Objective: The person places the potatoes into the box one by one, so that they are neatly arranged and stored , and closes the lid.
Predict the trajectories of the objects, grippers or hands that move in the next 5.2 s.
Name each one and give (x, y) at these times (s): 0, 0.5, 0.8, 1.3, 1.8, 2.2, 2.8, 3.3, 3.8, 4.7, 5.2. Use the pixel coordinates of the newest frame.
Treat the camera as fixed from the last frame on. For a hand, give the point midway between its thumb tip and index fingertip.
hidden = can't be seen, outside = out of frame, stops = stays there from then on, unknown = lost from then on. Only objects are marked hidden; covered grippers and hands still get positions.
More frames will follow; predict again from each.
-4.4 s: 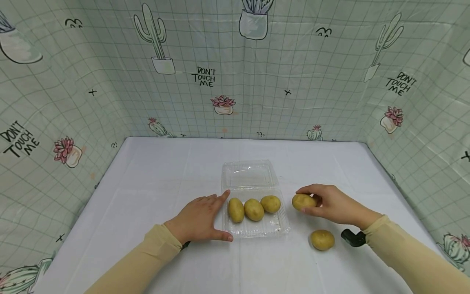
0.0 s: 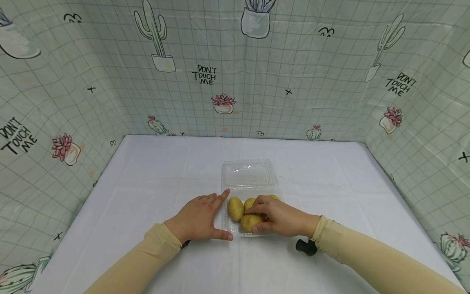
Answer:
yellow potato: (321, 240) (321, 240) (321, 240) (321, 240) (321, 240) (321, 240) (321, 240) (321, 239) (320, 238) (316, 220) (293, 214)
right hand: (250, 221) (252, 221) (252, 222) (253, 221) (275, 205) (306, 211) (316, 234) (316, 238) (315, 238) (311, 220) (290, 215)

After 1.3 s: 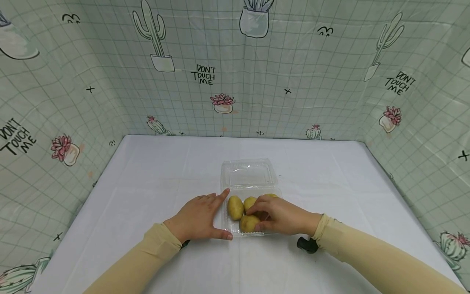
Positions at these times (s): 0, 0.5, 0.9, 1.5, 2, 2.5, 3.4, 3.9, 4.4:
yellow potato: hidden (320, 238) (320, 238) (320, 238) (321, 238) (319, 237) (315, 219) (292, 213) (280, 216)
right hand: (253, 220) (275, 205) (306, 210) (316, 233) (316, 237) (315, 237) (310, 219) (289, 214) (279, 215)

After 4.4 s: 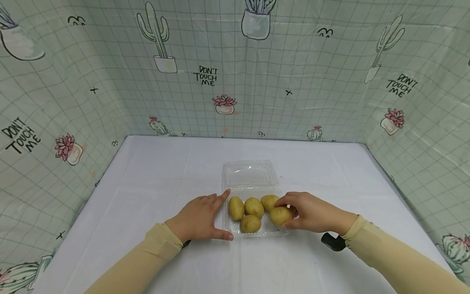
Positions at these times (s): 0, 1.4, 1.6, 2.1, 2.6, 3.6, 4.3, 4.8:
yellow potato: (281, 216) (273, 219) stops
right hand: (280, 216) (271, 219) (271, 219) (271, 220) (270, 220) (270, 217) (269, 214) (271, 208)

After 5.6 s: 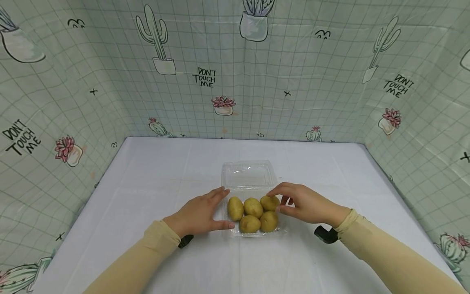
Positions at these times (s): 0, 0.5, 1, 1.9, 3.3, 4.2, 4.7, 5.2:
clear plastic box's hinged lid: (248, 175) (248, 175) (248, 170) (252, 166) (255, 177) (257, 185) (257, 191) (256, 198)
left hand: (234, 206) (234, 194) (233, 187) (228, 179) (230, 178) (232, 184) (233, 191) (233, 196)
right hand: (274, 201) (279, 188) (276, 183) (283, 175) (289, 180) (291, 185) (288, 190) (288, 197)

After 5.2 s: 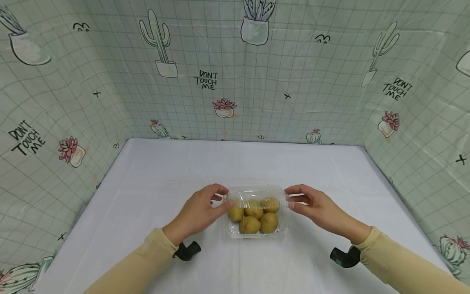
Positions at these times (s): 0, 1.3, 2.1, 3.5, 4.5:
clear plastic box's hinged lid: (256, 199) (256, 212) stops
left hand: (234, 197) (232, 216) stops
right hand: (287, 198) (287, 214) stops

